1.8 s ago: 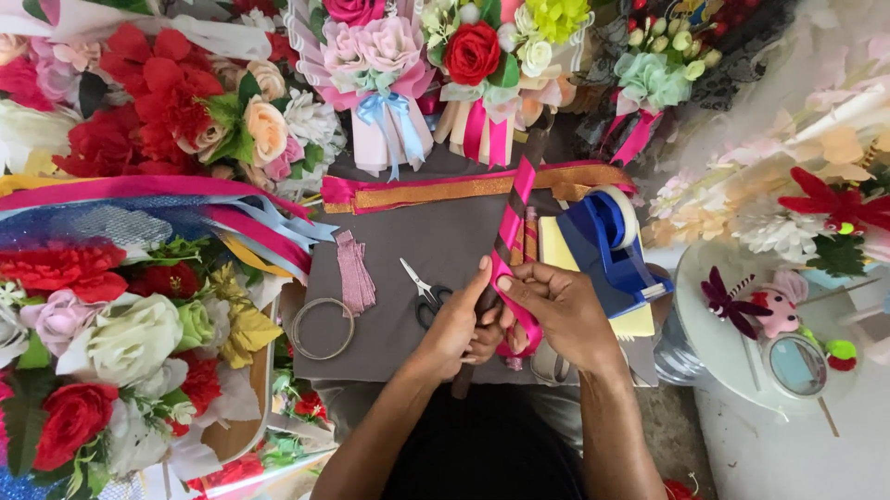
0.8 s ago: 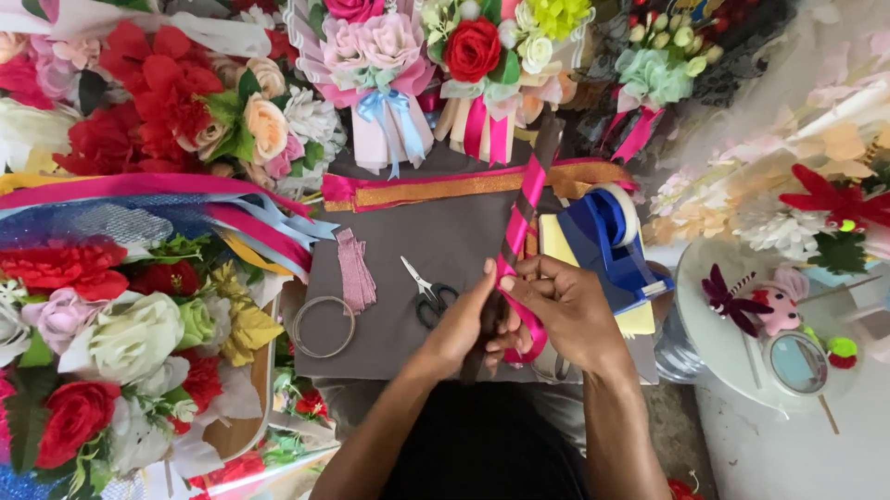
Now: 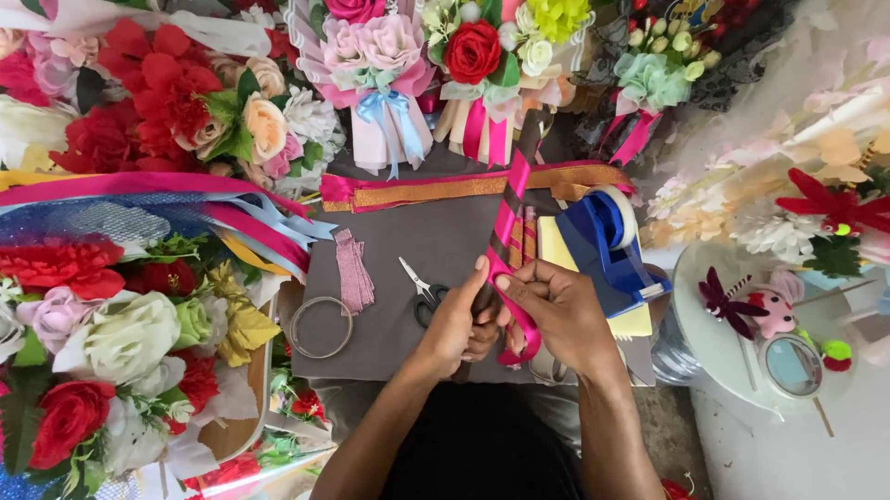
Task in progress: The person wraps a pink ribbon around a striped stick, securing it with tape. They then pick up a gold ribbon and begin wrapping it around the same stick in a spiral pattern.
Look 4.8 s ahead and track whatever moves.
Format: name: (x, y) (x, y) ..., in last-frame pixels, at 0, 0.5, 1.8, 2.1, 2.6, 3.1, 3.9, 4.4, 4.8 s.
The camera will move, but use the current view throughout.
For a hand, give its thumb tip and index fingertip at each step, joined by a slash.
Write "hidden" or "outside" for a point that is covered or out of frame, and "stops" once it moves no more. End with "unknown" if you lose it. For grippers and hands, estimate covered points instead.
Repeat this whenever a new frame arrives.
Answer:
dark brown stick: (501, 247) (495, 246) (496, 235) (502, 233) (514, 234) (504, 229) (513, 224) stops
pink satin ribbon: (501, 267) (497, 264) (493, 261) (495, 261) (514, 234) (504, 229) (510, 232) (513, 236) (509, 229)
left hand: (483, 254)/(491, 321) (479, 252)/(486, 317) (475, 244)/(480, 313) (473, 249)/(487, 322) (496, 257)/(505, 328) (483, 252)/(488, 319) (480, 252)/(478, 323) (497, 259)/(508, 328) (488, 257)/(498, 321)

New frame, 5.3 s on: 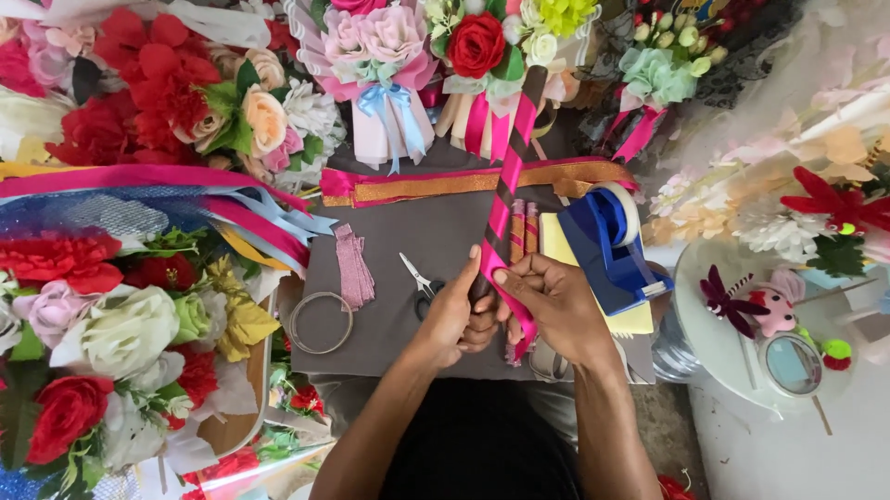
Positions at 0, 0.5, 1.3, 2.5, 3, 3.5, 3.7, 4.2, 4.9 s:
dark brown stick: (502, 208) (515, 211) (502, 207) (518, 204) (502, 196) (517, 195) (514, 200) (514, 203) (506, 188)
pink satin ribbon: (499, 218) (507, 232) (498, 223) (510, 229) (496, 221) (506, 226) (514, 200) (516, 196) (506, 188)
left hand: (472, 245)/(482, 309) (475, 255)/(474, 318) (479, 250)/(488, 314) (493, 251)/(506, 320) (474, 248)/(483, 310) (475, 252)/(482, 323) (480, 255)/(498, 327) (483, 258)/(503, 320) (466, 248)/(489, 323)

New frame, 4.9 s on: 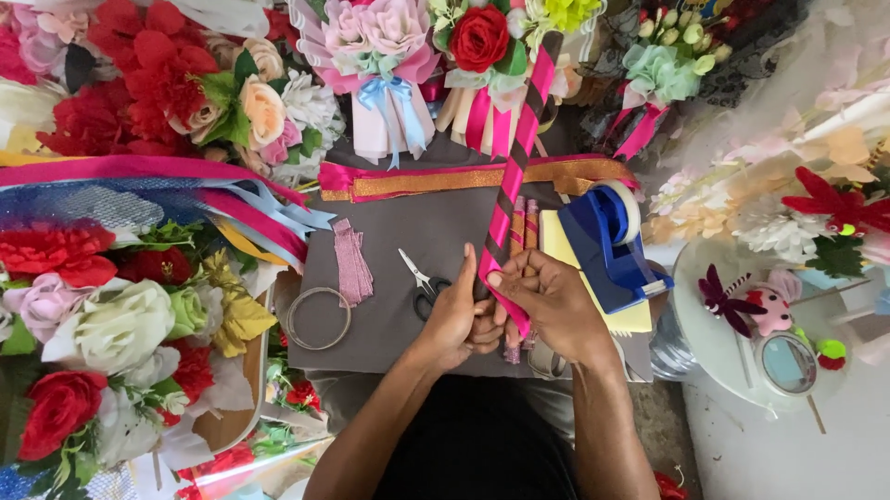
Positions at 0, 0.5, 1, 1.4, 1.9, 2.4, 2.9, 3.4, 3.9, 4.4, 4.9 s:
dark brown stick: (510, 183) (513, 192) (512, 191) (501, 179) (511, 190) (513, 189) (506, 176) (507, 193) (494, 224) (483, 242) (436, 239)
pink satin ribbon: (510, 183) (513, 192) (512, 191) (501, 179) (511, 192) (511, 194) (504, 186) (506, 204) (495, 234) (483, 242) (443, 246)
left hand: (469, 244)/(491, 320) (486, 245)/(507, 319) (476, 251)/(496, 317) (465, 243)/(478, 311) (478, 247)/(490, 322) (476, 257)/(504, 326) (455, 249)/(480, 316) (496, 270)/(503, 305) (506, 323)/(497, 323) (507, 318)/(497, 323) (500, 305)/(498, 291)
right hand: (493, 280)/(493, 275) (493, 275)/(493, 279) (490, 277)/(493, 277) (490, 280)/(489, 283) (492, 285)/(487, 285) (490, 283)/(491, 283) (487, 284)/(485, 280) (500, 303)/(495, 307) (508, 327)/(507, 334) (515, 327)/(508, 328) (530, 304)/(522, 306)

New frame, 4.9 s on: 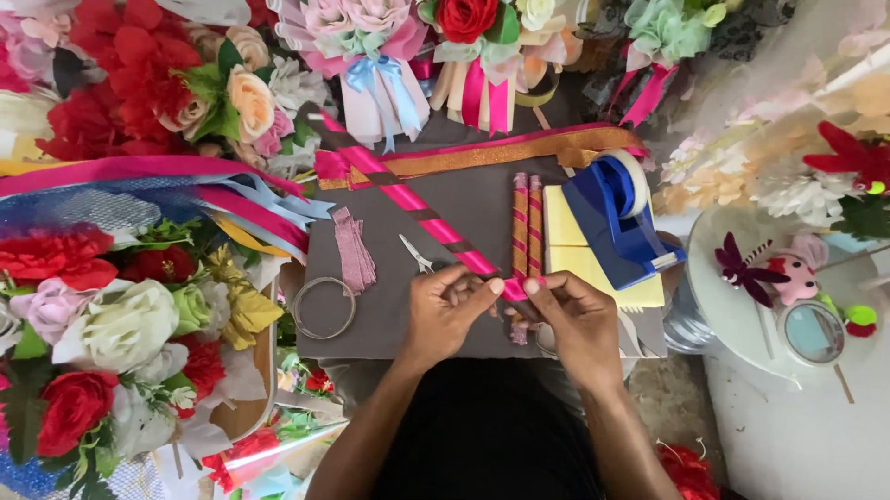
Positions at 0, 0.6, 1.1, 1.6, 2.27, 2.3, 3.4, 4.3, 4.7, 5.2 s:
dark brown stick: (428, 222) (424, 234) (406, 257) (408, 266) (411, 272) (411, 274) (408, 288) (394, 284) (395, 285) (388, 295)
pink satin ribbon: (437, 229) (438, 244) (396, 254) (394, 262) (400, 269) (400, 272) (408, 288) (403, 286) (405, 287) (400, 297)
left hand: (499, 287)/(496, 272) (509, 295)/(509, 272) (515, 296)/(503, 274) (520, 297)/(503, 278) (521, 297)/(506, 283) (521, 298)/(507, 284) (531, 313)/(512, 296) (532, 314)/(517, 295) (535, 319)/(520, 299) (533, 326)/(517, 304)
right hand: (528, 284)/(521, 287) (530, 280)/(527, 299) (543, 290)/(528, 293) (525, 307)/(524, 286) (525, 312)/(538, 272) (525, 311)/(537, 272) (646, 311)/(641, 311) (549, 308)/(548, 307) (544, 315)/(550, 310) (544, 318)/(552, 311)

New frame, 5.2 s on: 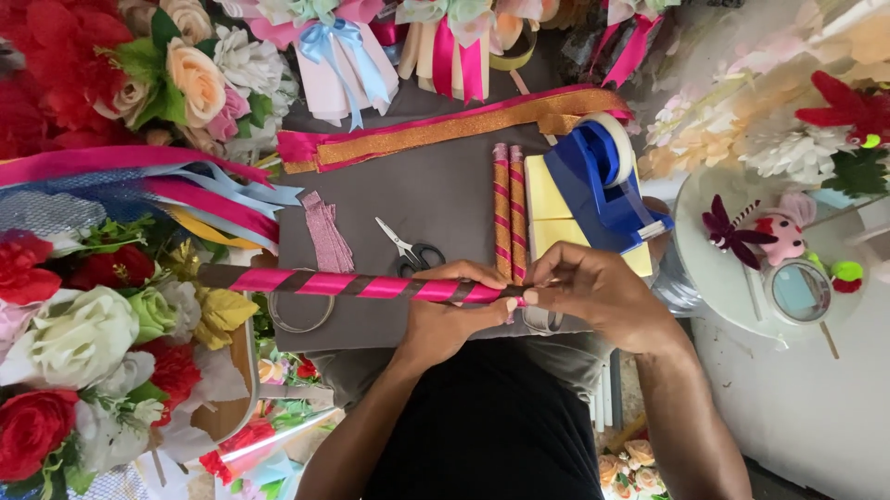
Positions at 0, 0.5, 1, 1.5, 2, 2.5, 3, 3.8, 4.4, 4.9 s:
dark brown stick: (366, 286) (368, 282) (358, 291) (360, 288) (319, 303) (333, 310) (337, 314) (343, 257) (190, 270) (423, 313)
pink satin ribbon: (378, 287) (379, 284) (368, 295) (369, 295) (319, 303) (333, 310) (337, 314) (343, 257) (190, 270) (423, 313)
gold glitter ribbon: (445, 128) (445, 128) (445, 128) (445, 128) (445, 128) (454, 126) (459, 135) (451, 163) (351, 267) (512, 361)
left hand: (520, 309)/(503, 288) (515, 313)/(500, 292) (491, 348)/(483, 323) (461, 361)/(463, 334) (283, 262)/(323, 264) (315, 258)/(350, 269) (322, 254)/(355, 269) (342, 167)/(340, 218) (155, 209)/(160, 182) (468, 291)/(474, 283)
right hand: (531, 300)/(539, 292) (527, 304)/(518, 305) (502, 345)/(506, 343) (486, 356)/(490, 359) (395, 255)/(402, 255) (357, 151)/(366, 150) (355, 141)/(360, 137) (428, 179)/(427, 138) (492, 309)/(498, 282) (539, 347)/(525, 318)

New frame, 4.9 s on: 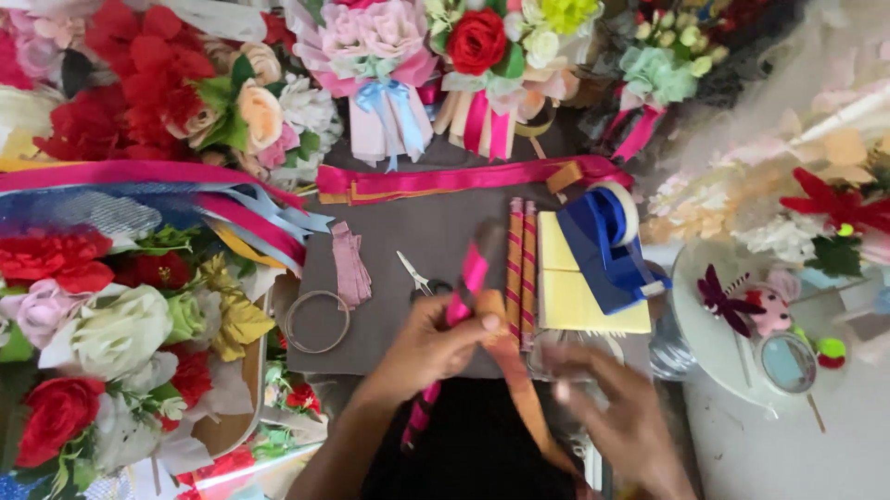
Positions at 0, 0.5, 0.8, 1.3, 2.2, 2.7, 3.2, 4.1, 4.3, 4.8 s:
dark brown stick: (448, 340) (469, 339) (489, 356) (488, 361) (499, 338) (499, 338) (493, 336) (490, 337) (478, 337) (466, 337)
pink satin ribbon: (448, 340) (469, 339) (489, 356) (488, 361) (526, 294) (531, 299) (529, 301) (532, 302) (516, 298) (508, 297)
gold glitter ribbon: (526, 396) (531, 408) (539, 419) (546, 419) (540, 406) (540, 408) (540, 409) (540, 402) (545, 400) (551, 387)
left hand: (491, 323)/(496, 317) (473, 300)/(509, 319) (516, 342)/(504, 341) (510, 306)/(534, 311) (534, 308)/(540, 295) (543, 317)/(537, 285) (544, 310)/(536, 287) (552, 307)/(545, 293) (532, 304)/(527, 295) (521, 306)/(514, 293)
right hand: (555, 382)/(540, 356) (537, 312)/(537, 303) (549, 317)/(547, 309) (545, 309)/(551, 299) (548, 295)/(556, 299) (553, 292)/(561, 298) (554, 301)/(562, 306) (553, 302)/(559, 310) (563, 312)/(562, 317) (631, 339)/(625, 341)

